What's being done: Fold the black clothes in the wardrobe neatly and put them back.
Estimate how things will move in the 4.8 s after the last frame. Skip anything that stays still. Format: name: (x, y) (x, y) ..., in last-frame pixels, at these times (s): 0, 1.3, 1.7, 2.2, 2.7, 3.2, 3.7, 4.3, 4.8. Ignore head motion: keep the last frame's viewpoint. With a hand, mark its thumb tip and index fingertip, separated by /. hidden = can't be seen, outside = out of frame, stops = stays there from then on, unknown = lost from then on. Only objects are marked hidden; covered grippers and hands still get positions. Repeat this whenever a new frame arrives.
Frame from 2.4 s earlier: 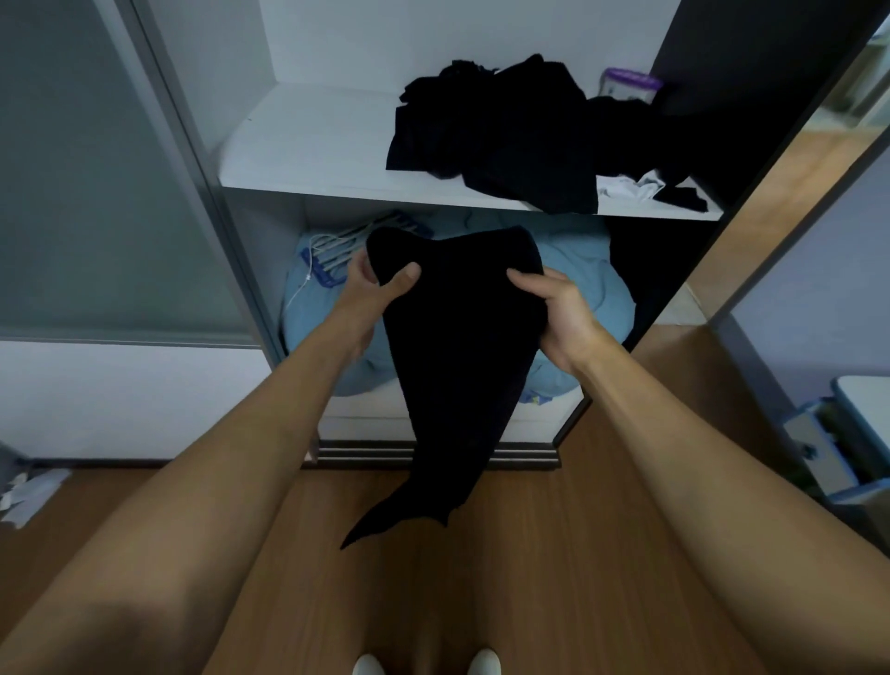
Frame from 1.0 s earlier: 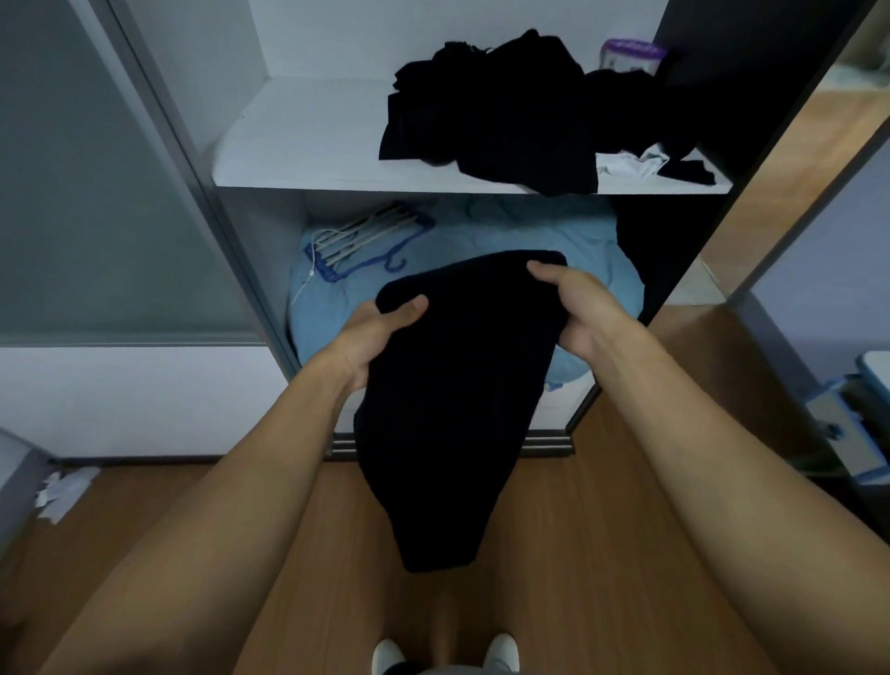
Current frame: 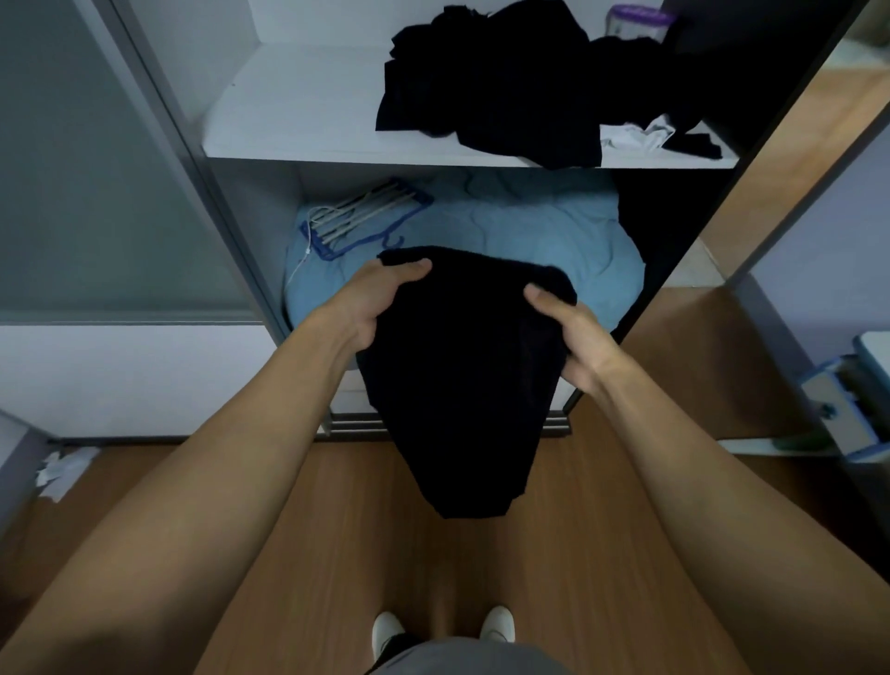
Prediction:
plain black trousers: (463, 369) (457, 393) (457, 403) (474, 362) (462, 364) (463, 390) (455, 368) (460, 381) (456, 386)
left hand: (434, 265)/(436, 275) (412, 280)/(426, 288) (410, 318)/(423, 330) (433, 270)/(448, 283) (431, 274)/(445, 280) (397, 292)/(416, 300) (412, 303)/(400, 280) (404, 299)/(411, 286) (421, 319)/(412, 307)
right hand: (525, 287)/(509, 290) (500, 315)/(491, 315) (518, 290)/(498, 303) (556, 287)/(522, 295) (541, 300)/(526, 310) (541, 313)/(523, 309) (536, 309)/(532, 277) (505, 330)/(507, 292) (506, 338)/(509, 345)

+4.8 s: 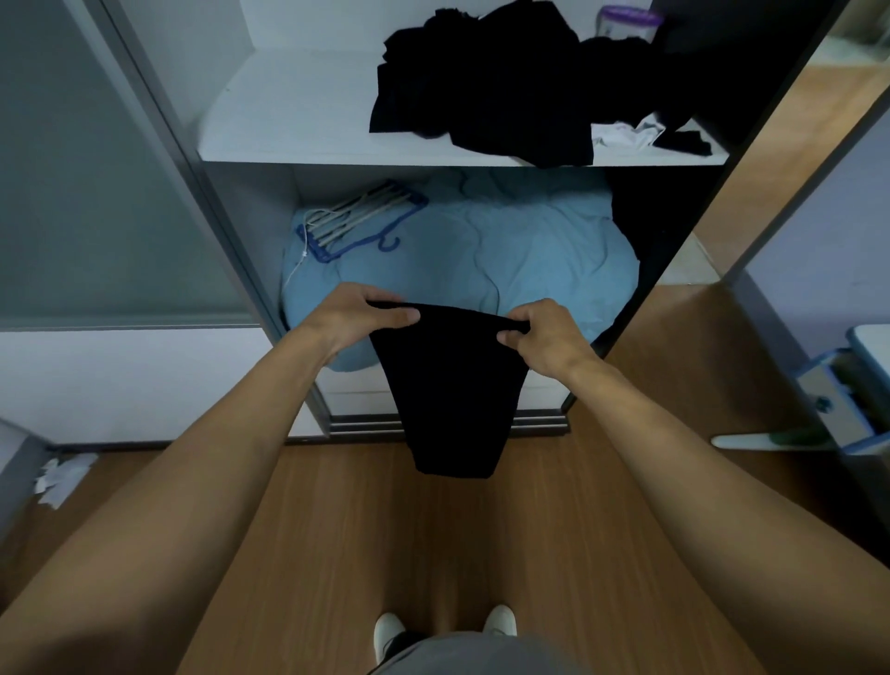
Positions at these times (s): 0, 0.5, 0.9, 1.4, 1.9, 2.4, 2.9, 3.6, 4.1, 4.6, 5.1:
plain black trousers: (452, 383) (454, 397) (440, 391) (461, 357) (487, 354) (443, 362) (445, 412) (327, 315) (335, 241) (337, 126) (303, 111)
left hand: (416, 317)/(407, 305) (426, 339)/(408, 340) (440, 300)/(410, 306) (398, 348)/(389, 305) (432, 362)/(431, 350) (397, 288)/(411, 301) (398, 377)/(372, 310) (296, 269)/(281, 236) (264, 168)/(268, 167) (292, 88)/(288, 92) (297, 114)/(261, 98)
right hand: (501, 334)/(504, 342) (467, 317)/(471, 327) (482, 337)/(476, 340) (504, 267)/(479, 270) (544, 247)/(517, 255) (498, 340)/(492, 336) (474, 320)/(484, 331) (383, 284)/(400, 274) (361, 127)/(366, 122) (358, 37)/(373, 68) (339, 100)/(343, 99)

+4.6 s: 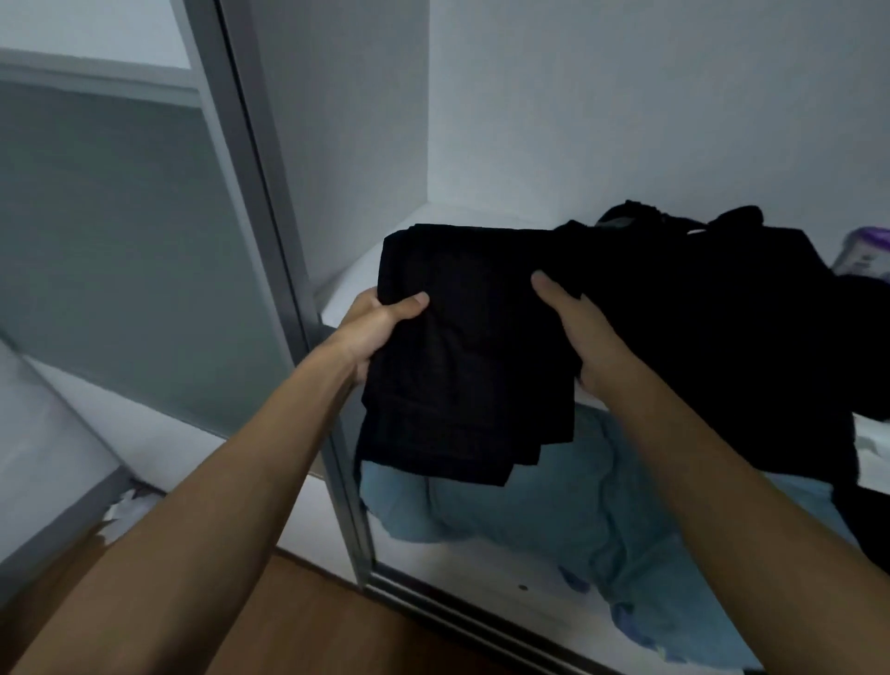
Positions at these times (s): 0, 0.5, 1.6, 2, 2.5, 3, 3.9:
plain black trousers: (469, 348) (443, 292) (406, 271) stops
black trousers with white waistband lining: (730, 348) (730, 348) (660, 317) (660, 306) (698, 373) (746, 557) outside
left hand: (430, 298)/(426, 294) (434, 299)/(405, 270) (619, 261)/(604, 265) (617, 200)/(619, 227) (669, 359)/(655, 405) (701, 489)/(699, 451) (453, 587)/(468, 609)
right hand: (528, 269)/(536, 283) (486, 289)/(492, 282) (671, 297)/(695, 298) (720, 286)/(733, 284) (763, 289)/(727, 298) (772, 477)/(780, 469) outside

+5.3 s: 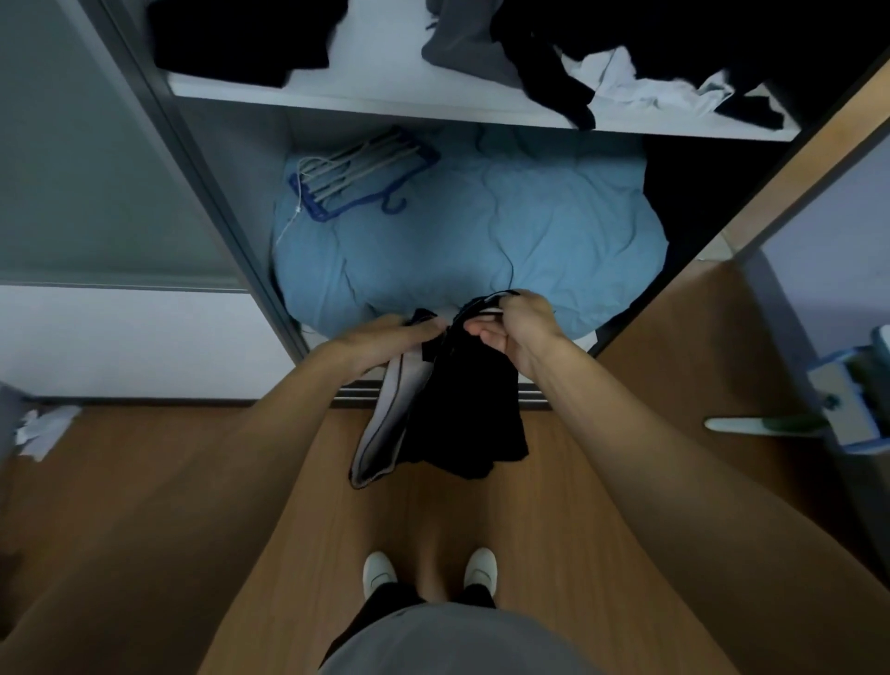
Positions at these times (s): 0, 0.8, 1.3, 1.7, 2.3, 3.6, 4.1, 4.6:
black trousers with white waistband lining: (448, 397) (419, 389) (392, 378) (360, 386) (375, 386) (411, 365) (432, 376) (447, 352)
left hand: (450, 323)/(443, 327) (438, 325)/(415, 324) (410, 305)/(367, 322) (407, 301)/(374, 311) (381, 314)/(349, 313) (391, 255)/(416, 261) (381, 286)/(391, 298) (410, 285)/(404, 268)
right hand: (507, 310)/(486, 304) (499, 344)/(489, 342) (474, 305)/(477, 301) (428, 312)/(439, 305) (437, 284)/(455, 307) (429, 328)/(460, 352) (449, 353)/(471, 342) (472, 290)/(474, 284)

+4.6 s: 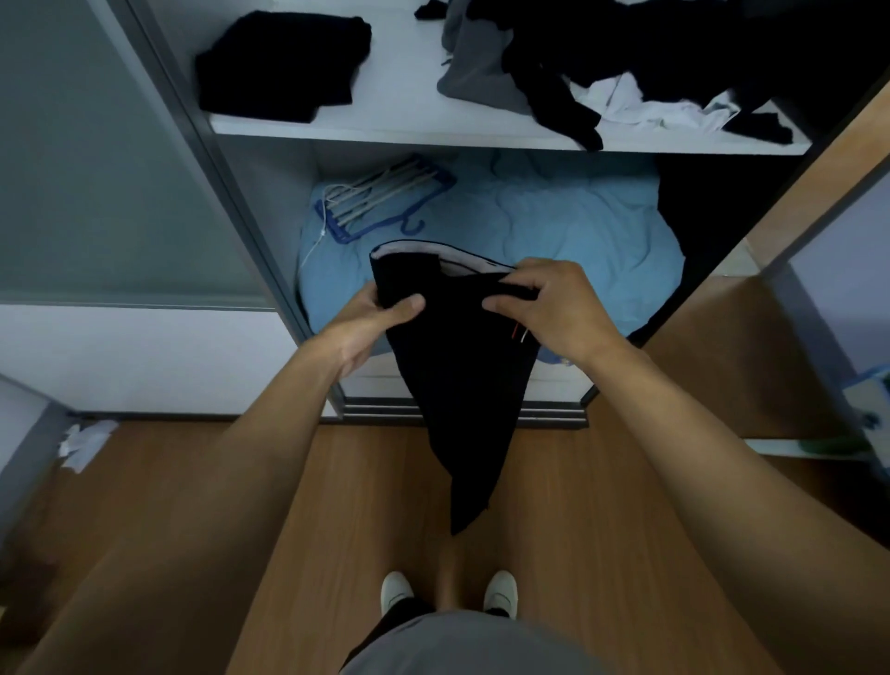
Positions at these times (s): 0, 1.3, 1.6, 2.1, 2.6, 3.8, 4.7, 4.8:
black trousers with white waistband lining: (459, 362) (481, 349) (487, 346) (472, 389) (475, 358) (478, 376) (502, 406) (496, 404)
left hand: (424, 298)/(418, 283) (419, 299)/(423, 293) (452, 293)/(450, 285) (438, 318)/(445, 328) (401, 246)/(438, 267) (420, 303)/(448, 312) (440, 310)/(445, 318) (435, 307)/(445, 316)
right hand: (482, 302)/(484, 296) (524, 284)/(530, 312) (550, 247)/(531, 264) (533, 274)/(522, 291) (538, 289)/(520, 290) (542, 331)/(531, 325) (562, 325)/(545, 322) (556, 333)/(540, 326)

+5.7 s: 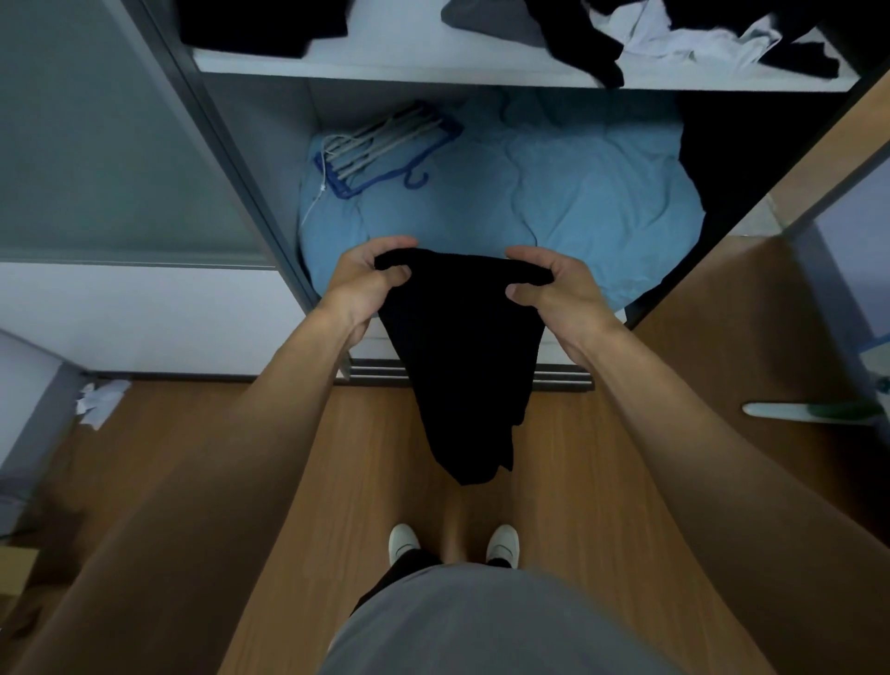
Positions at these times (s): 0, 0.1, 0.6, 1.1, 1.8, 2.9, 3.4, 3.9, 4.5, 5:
black trousers with white waistband lining: (466, 355) (462, 354) (472, 340) (479, 338) (503, 323) (459, 357) (398, 293) (388, 277) (340, 173) outside
left hand: (405, 277)/(415, 246) (406, 284)/(418, 247) (427, 281)/(429, 274) (427, 282)/(423, 259) (500, 242)/(502, 236) (417, 303)/(422, 301) (379, 232)/(382, 230) (362, 176)/(357, 167) (318, 126)/(331, 138) outside
right hand: (507, 293)/(508, 255) (510, 298)/(512, 255) (516, 282)/(530, 278) (522, 246)/(526, 246) (543, 321)/(537, 303) (512, 245)/(489, 264) (462, 241)/(463, 248) (412, 241)/(421, 241) (338, 172)/(331, 158) outside/(356, 17)

